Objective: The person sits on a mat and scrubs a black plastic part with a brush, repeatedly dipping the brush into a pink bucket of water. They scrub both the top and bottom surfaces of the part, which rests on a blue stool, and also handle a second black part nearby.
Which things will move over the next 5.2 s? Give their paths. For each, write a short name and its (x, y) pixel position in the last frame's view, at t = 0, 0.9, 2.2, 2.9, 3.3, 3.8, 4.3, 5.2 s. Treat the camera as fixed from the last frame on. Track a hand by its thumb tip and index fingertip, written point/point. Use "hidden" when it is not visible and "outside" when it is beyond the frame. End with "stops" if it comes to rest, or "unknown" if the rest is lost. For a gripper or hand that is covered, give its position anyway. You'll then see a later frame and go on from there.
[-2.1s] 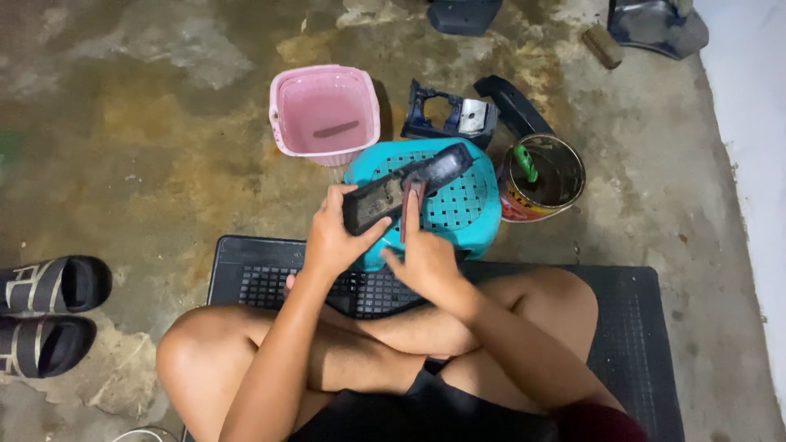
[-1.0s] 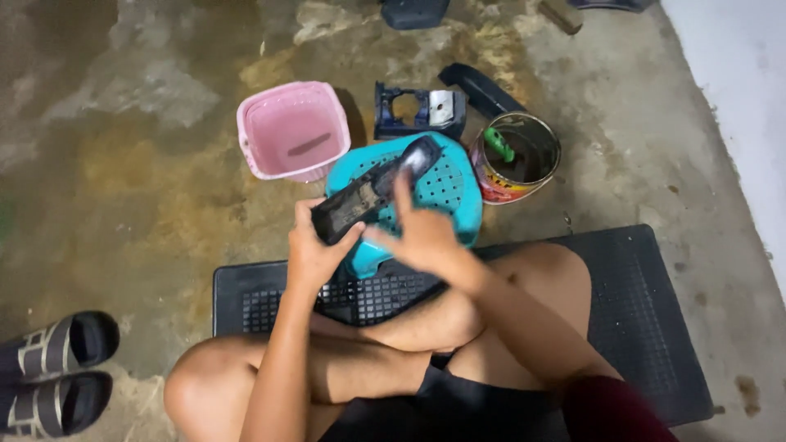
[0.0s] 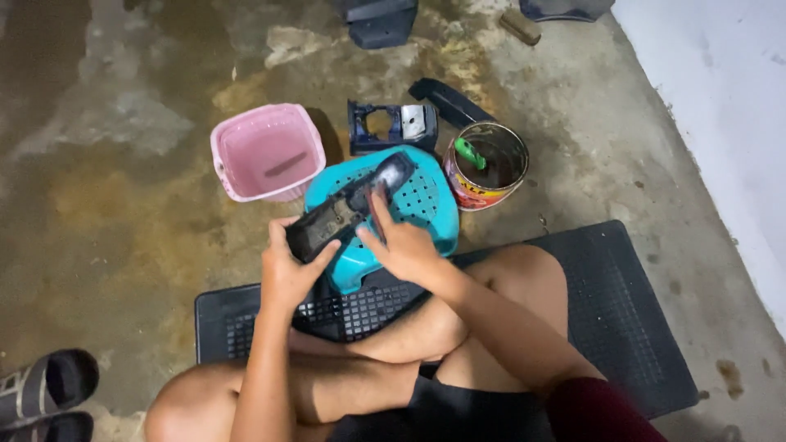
folded reddish-brown sandpaper: (378, 206) (400, 175) (394, 181) (393, 180) (371, 193) (396, 166) (397, 171) (397, 151)
left hand: (336, 241)/(293, 220) (316, 229)/(286, 221) (323, 236)/(292, 215) (326, 237)/(289, 215) (325, 231)/(289, 216) (318, 230)/(289, 224) stops
right hand: (360, 218)/(375, 187) (393, 184)/(387, 160) (383, 189)/(381, 167) (374, 224)/(381, 174) (363, 236)/(373, 180) (364, 208)/(384, 165) (371, 218)/(380, 169) (402, 180)/(395, 142)

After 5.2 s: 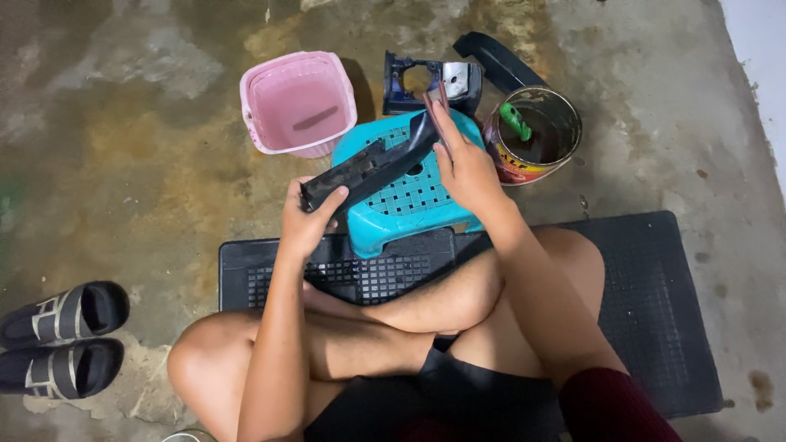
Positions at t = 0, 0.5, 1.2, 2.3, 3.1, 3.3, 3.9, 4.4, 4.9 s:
folded reddish-brown sandpaper: (438, 113) (413, 128) (378, 155) (418, 134) (386, 167) (431, 133) (439, 122) (401, 156) (434, 131)
left hand: (346, 188)/(323, 185) (342, 185)/(323, 186) (342, 185)/(323, 187) (344, 188)/(322, 188) (365, 194)/(330, 187) (364, 193)/(330, 186) (357, 195)/(326, 188) stops
right hand: (440, 146)/(437, 102) (419, 166)/(410, 123) (394, 183)/(379, 143) (406, 180)/(405, 137) (401, 194)/(393, 150) (423, 167)/(425, 129) (424, 160)/(416, 125) (411, 174)/(402, 136) (415, 187)/(423, 128)

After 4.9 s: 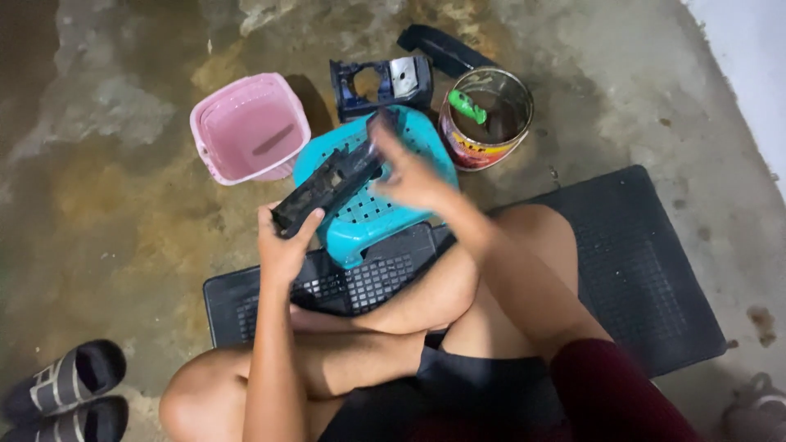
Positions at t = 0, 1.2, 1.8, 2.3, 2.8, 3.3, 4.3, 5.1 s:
folded reddish-brown sandpaper: (379, 135) (350, 165) (405, 115) (380, 130) (345, 164) (374, 147) (365, 158) (344, 189)
left hand: (318, 212)/(289, 211) (326, 213)/(294, 209) (307, 205)/(286, 206) (296, 202)/(280, 206) (294, 199)/(285, 206) (307, 204)/(287, 205) (329, 210)/(291, 207) (335, 214)/(295, 206)
right hand: (372, 193)/(369, 134) (359, 215)/(350, 155) (395, 140)/(397, 104) (374, 163)/(376, 114) (351, 199)/(341, 151) (363, 181)/(368, 132) (354, 219)/(357, 142) (330, 244)/(341, 163)

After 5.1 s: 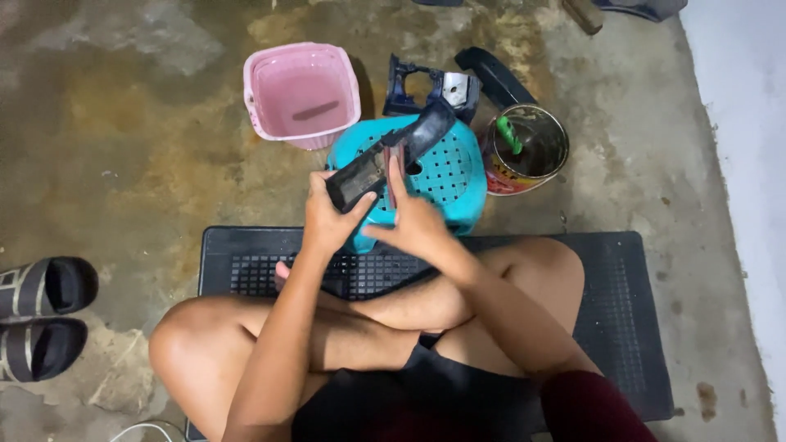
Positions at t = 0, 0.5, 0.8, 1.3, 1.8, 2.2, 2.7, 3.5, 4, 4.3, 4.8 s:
folded reddish-brown sandpaper: (393, 172) (423, 142) (416, 147) (443, 116) (448, 116) (404, 137) (384, 158) (413, 161) (413, 162) (415, 150) (396, 174)
left hand: (373, 194)/(335, 175) (373, 191)/(337, 174) (372, 192)/(334, 174) (370, 191)/(333, 175) (367, 188)/(330, 174) (363, 183)/(329, 174) (365, 183)/(329, 173) (371, 198)/(341, 165) (368, 203)/(350, 159) stops
right hand: (365, 220)/(397, 147) (380, 197)/(420, 133) (379, 202)/(410, 135) (448, 140)/(445, 112) (444, 137)/(447, 104) (410, 166)/(406, 130) (401, 182)/(385, 158) (405, 184)/(409, 151) (394, 204)/(411, 148) (388, 201)/(410, 141) (382, 223)/(401, 159)

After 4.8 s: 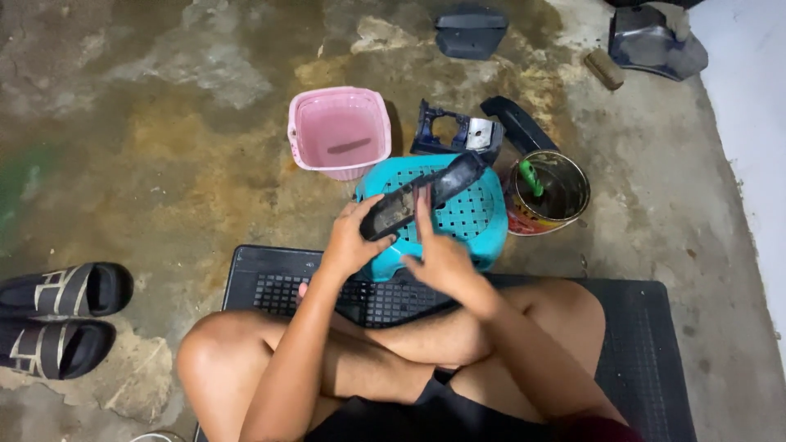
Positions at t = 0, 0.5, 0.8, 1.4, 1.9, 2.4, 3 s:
folded reddish-brown sandpaper: (422, 209) (442, 193) (464, 194) (419, 214) (421, 208) (422, 219) (454, 202)
right hand: (406, 254)/(427, 195) (425, 215)/(443, 187) (457, 205)/(465, 181) (410, 251)/(422, 205) (393, 249)/(421, 200) (386, 248)/(428, 200) (424, 218)/(458, 186)

